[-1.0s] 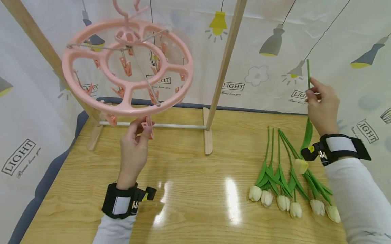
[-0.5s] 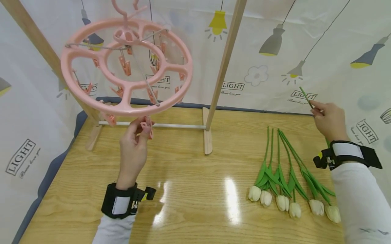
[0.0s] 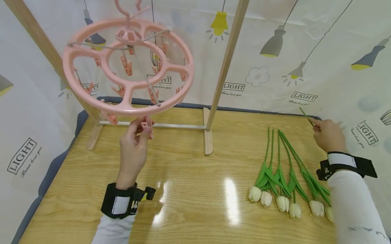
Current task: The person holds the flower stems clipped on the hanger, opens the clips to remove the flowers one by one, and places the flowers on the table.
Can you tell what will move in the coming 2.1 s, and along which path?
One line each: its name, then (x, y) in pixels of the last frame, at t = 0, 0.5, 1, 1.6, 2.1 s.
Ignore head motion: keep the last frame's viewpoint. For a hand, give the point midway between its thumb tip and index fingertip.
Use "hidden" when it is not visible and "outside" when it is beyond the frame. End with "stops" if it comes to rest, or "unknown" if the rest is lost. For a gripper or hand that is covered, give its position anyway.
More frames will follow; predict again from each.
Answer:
pale yellow tulip with green stem: (313, 124) (299, 132) (293, 140) (292, 147) (292, 148)
right hand: (307, 123) (296, 134) (289, 141) (285, 144) (287, 144)

